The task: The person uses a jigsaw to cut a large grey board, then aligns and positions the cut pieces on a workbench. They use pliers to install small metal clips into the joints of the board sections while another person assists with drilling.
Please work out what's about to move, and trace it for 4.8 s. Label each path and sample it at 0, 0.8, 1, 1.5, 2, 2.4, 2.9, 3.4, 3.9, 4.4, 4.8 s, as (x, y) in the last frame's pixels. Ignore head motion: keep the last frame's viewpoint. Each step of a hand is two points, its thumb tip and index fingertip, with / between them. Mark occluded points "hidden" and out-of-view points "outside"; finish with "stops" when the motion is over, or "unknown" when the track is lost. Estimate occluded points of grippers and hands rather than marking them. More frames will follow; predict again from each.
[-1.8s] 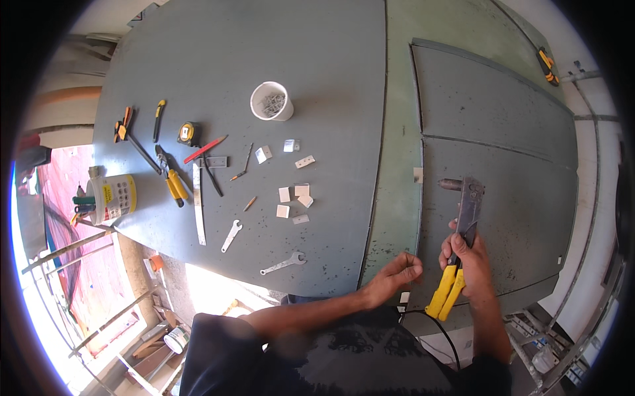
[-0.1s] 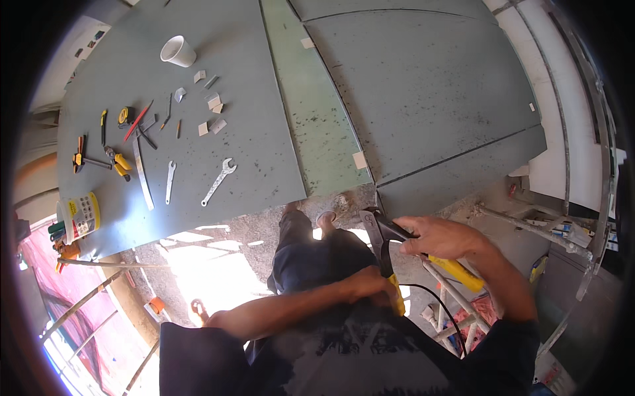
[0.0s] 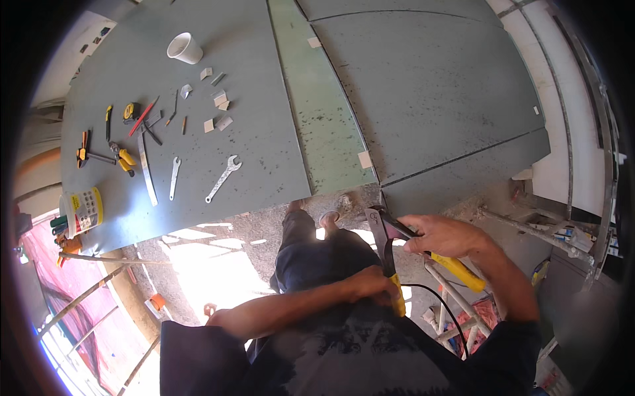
hand rivet gun with yellow handles: (387, 241) (349, 221) (321, 231) (281, 285) (308, 294) (362, 349) (371, 356) (398, 384) (449, 363) (510, 307) (549, 275)
left hand: (397, 292)/(394, 294) (246, 153)/(253, 148) (187, 42)/(191, 41) (191, 34)/(190, 34) (218, 170)/(223, 176) (325, 341)/(329, 333) (349, 336)/(354, 334) (388, 366)/(395, 363) (480, 357)/(488, 354) (537, 303)/(540, 302) (567, 265)/(571, 265)
right hand: (403, 244)/(398, 224) (354, 237)/(361, 199) (317, 249)/(337, 214) (268, 293)/(292, 277) (299, 313)/(320, 296) (343, 365)/(360, 351) (351, 368)/(348, 364) (392, 394)/(390, 387) (448, 376)/(448, 358) (516, 321)/(508, 306) (555, 282)/(546, 273)

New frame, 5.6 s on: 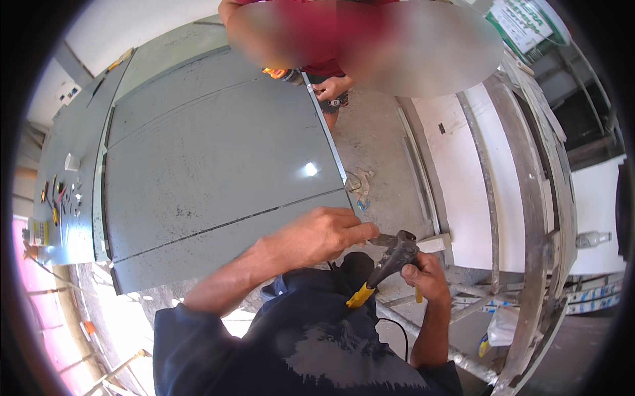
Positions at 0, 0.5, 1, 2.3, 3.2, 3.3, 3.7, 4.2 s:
hand rivet gun with yellow handles: (390, 264) (364, 194) (348, 212) (367, 230) (375, 252) (376, 254) (364, 234) (363, 215)
small silver blind rivet: hidden hidden (309, 235) (367, 277) (368, 294) (368, 297) (361, 279) (357, 262)
left hand: (353, 243)/(374, 231) (324, 205)/(315, 212) (305, 245)/(300, 232) (364, 278)/(370, 264) (365, 297)/(373, 285) (368, 299)/(374, 289) (357, 280)/(365, 270) (351, 270)/(362, 249)
right hand: (403, 268)/(395, 264) (376, 196)/(368, 197) (353, 202)/(360, 205) (365, 198)/(360, 189) (381, 233)/(382, 213) (383, 240)/(384, 226) (374, 211)/(371, 194) (358, 183)/(368, 173)

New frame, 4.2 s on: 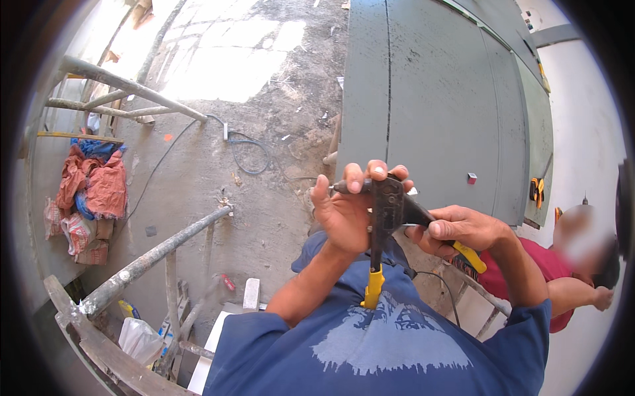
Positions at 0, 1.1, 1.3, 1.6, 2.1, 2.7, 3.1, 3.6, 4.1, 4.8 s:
hand rivet gun with yellow handles: (389, 216) (465, 194) (482, 197) (470, 206) (454, 220) (442, 220) stops
small metal angle clip: (413, 191) (413, 191) (413, 191) (411, 205) (403, 227) (401, 226) (403, 227) (404, 225) (409, 227) (415, 228)
small silver blind rivet: (330, 187) (428, 143) (454, 157) (440, 177) (417, 212) (407, 222) (406, 224) (407, 223) (411, 223) (412, 224)
left hand: (324, 175)/(350, 198) (405, 179)/(412, 167) (406, 207)/(411, 192) (413, 209)/(410, 197) (405, 231)/(394, 229) (404, 230)/(399, 230) (405, 231)/(397, 227) (407, 230)/(400, 225) (413, 230)/(406, 227) (416, 233)/(412, 232)
right hand: (430, 223)/(421, 243) (463, 224)/(445, 199) (480, 218)/(466, 200) (473, 224)/(457, 215) (457, 241)/(454, 233) (450, 239)/(447, 231) (450, 237)/(445, 228) (451, 234)/(449, 227) (455, 233)/(451, 228) (452, 235)/(446, 231)

